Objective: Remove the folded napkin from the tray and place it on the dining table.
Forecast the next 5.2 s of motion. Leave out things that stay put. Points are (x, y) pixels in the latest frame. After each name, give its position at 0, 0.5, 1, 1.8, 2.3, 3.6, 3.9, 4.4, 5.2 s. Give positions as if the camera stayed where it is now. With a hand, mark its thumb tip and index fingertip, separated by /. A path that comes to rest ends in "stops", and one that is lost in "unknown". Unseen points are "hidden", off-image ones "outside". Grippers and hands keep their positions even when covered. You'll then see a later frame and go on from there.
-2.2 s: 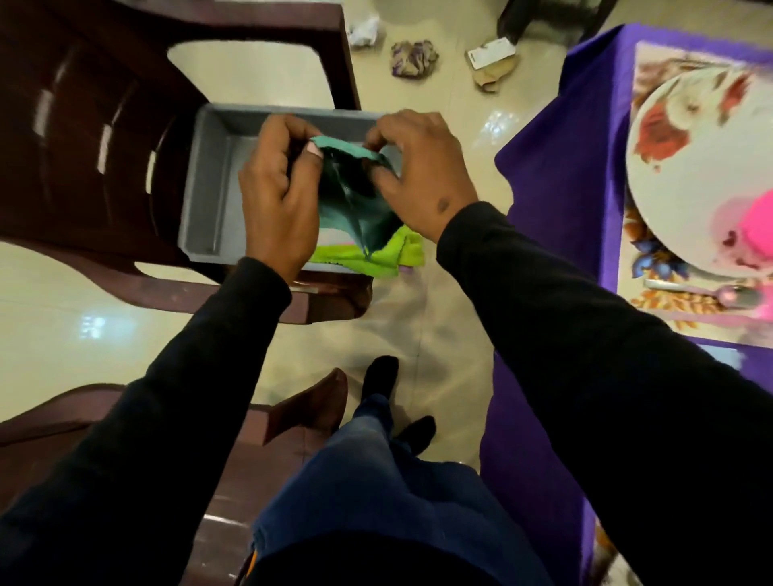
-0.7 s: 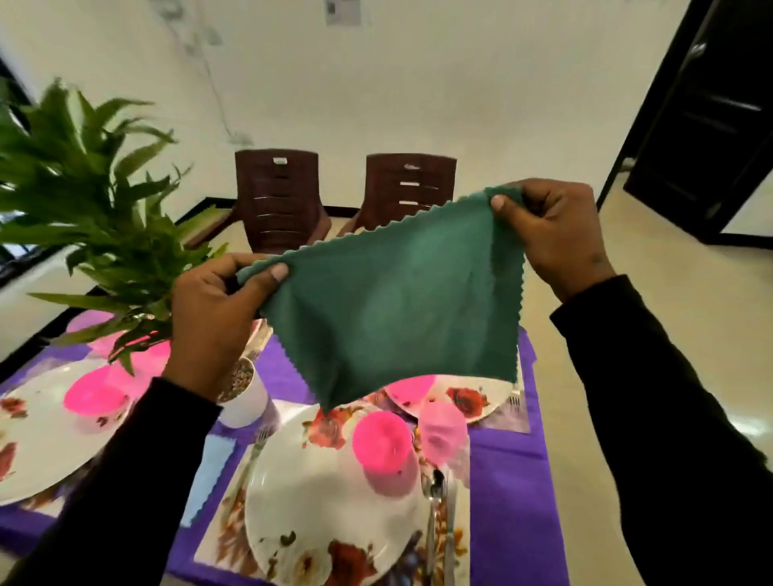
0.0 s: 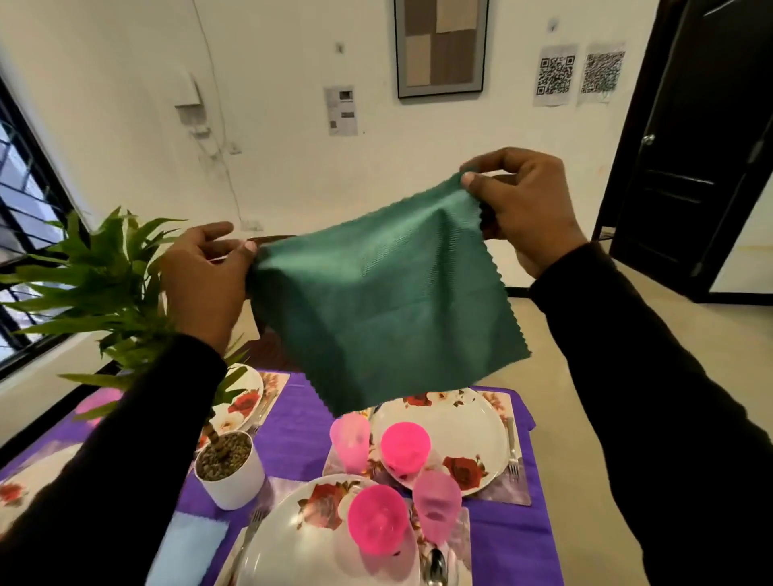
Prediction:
dark teal-green cloth napkin: (389, 302) (434, 360) (362, 300) (335, 244) (362, 284) (388, 286) (404, 285) (384, 251) (479, 349)
left hand: (251, 238)/(234, 226) (392, 247)/(360, 229) (304, 217)/(301, 223) (180, 180)/(195, 179) (276, 162)/(269, 176) (331, 196)/(294, 155) (293, 186)/(285, 189) (305, 147)/(301, 148) (415, 284)/(411, 284)
right hand: (462, 179)/(462, 179) (371, 188)/(363, 168) (369, 128)/(381, 127) (460, 116)/(459, 120) (421, 143)/(429, 149) (384, 133)/(389, 130) (422, 120)/(424, 112) (438, 133)/(438, 122) (518, 279)/(525, 264)

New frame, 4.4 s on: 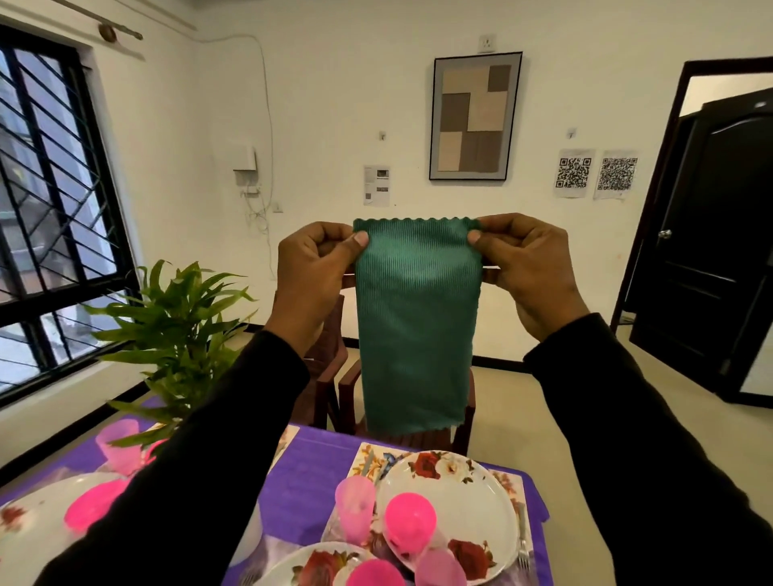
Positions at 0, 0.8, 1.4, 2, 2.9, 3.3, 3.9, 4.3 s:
dark teal-green cloth napkin: (417, 324) (495, 422) (549, 510) outside outside outside outside outside
left hand: (363, 236)/(360, 237) (439, 354)/(436, 354) (491, 452)/(494, 447) outside outside outside outside outside
right hand: (470, 234)/(471, 227) (534, 361)/(540, 348) (597, 469)/(602, 462) outside outside outside outside outside

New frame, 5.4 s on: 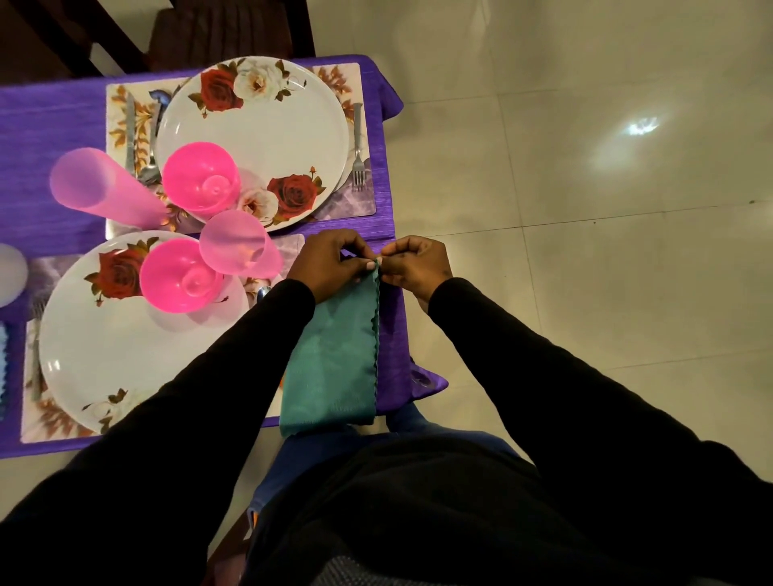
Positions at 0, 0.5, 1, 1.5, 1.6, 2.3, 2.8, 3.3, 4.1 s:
dark teal-green cloth napkin: (336, 350) (358, 326) (369, 192) (337, 153) (306, 129) (356, 148) (327, 295) (323, 360) (342, 311)
left hand: (370, 266)/(368, 262) (347, 214)/(350, 211) (330, 88)/(282, 16) outside outside (189, 43)/(178, 12) (280, 328)/(275, 312) (299, 444)/(303, 441) (303, 277)/(303, 275)
right hand: (378, 267)/(382, 257) (353, 228)/(352, 195) (347, 42)/(320, 0) outside outside outside (407, 297)/(400, 288) (396, 407)/(392, 405) (393, 282)/(393, 282)

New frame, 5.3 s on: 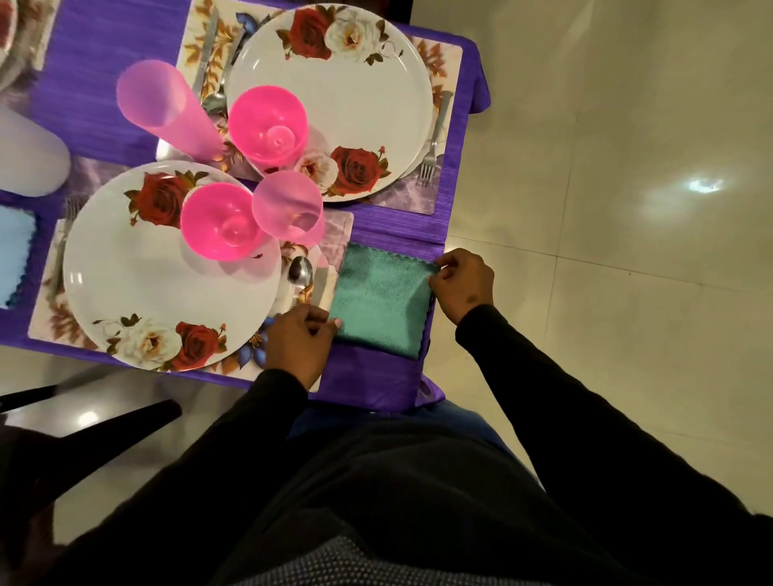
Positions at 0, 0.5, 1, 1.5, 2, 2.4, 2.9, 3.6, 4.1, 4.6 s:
dark teal-green cloth napkin: (383, 300) (383, 301) (383, 300) (384, 307) (381, 282) stops
left hand: (338, 318)/(328, 322) (330, 331)/(324, 337) (332, 336)/(322, 340) (331, 343)/(324, 345) (319, 326)/(304, 350) (141, 349)/(147, 352) outside outside outside outside
right hand: (437, 277)/(437, 267) (425, 281)/(445, 273) (417, 344)/(416, 337) (419, 363)/(415, 362) (334, 317)/(350, 332) (123, 341)/(137, 350) outside outside outside outside

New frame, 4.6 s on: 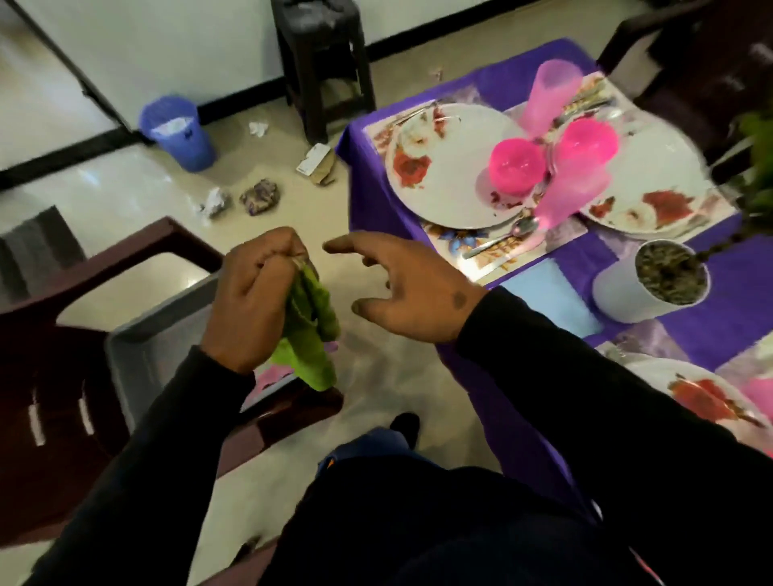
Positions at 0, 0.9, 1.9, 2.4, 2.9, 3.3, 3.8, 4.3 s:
lime green cloth napkin: (307, 326) outside hidden hidden hidden hidden hidden hidden

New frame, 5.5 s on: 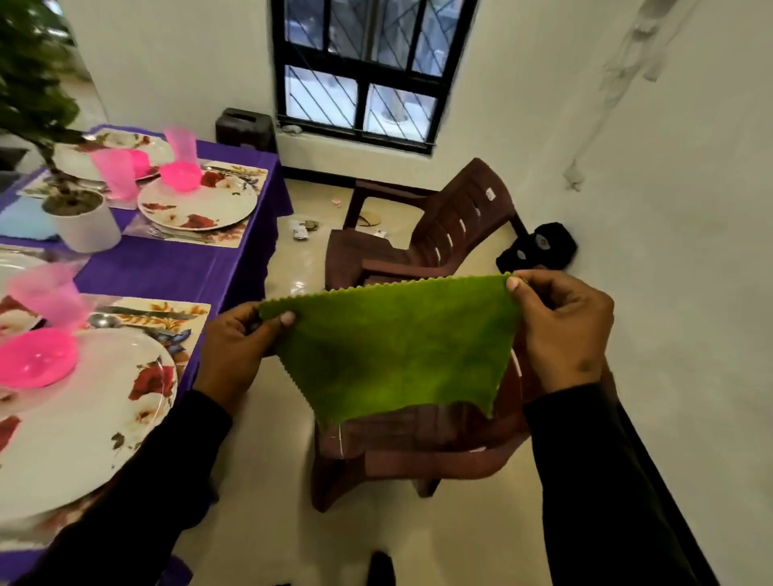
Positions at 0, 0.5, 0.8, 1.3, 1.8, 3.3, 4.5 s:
lime green cloth napkin: (393, 344) (398, 261) (382, 253) (363, 282) (329, 280) (319, 299) (293, 263)
left hand: (288, 313)/(288, 303) (274, 197)/(270, 195) (256, 190)/(258, 195) (350, 222)/(353, 216) (265, 211)/(262, 208) (302, 255)/(284, 255) (254, 201)/(241, 181)
right hand: (512, 276)/(513, 272) (514, 201)/(508, 200) (479, 191)/(480, 193) (383, 221)/(382, 218) (373, 214)/(376, 213) (344, 231)/(336, 228) (346, 198)/(340, 189)

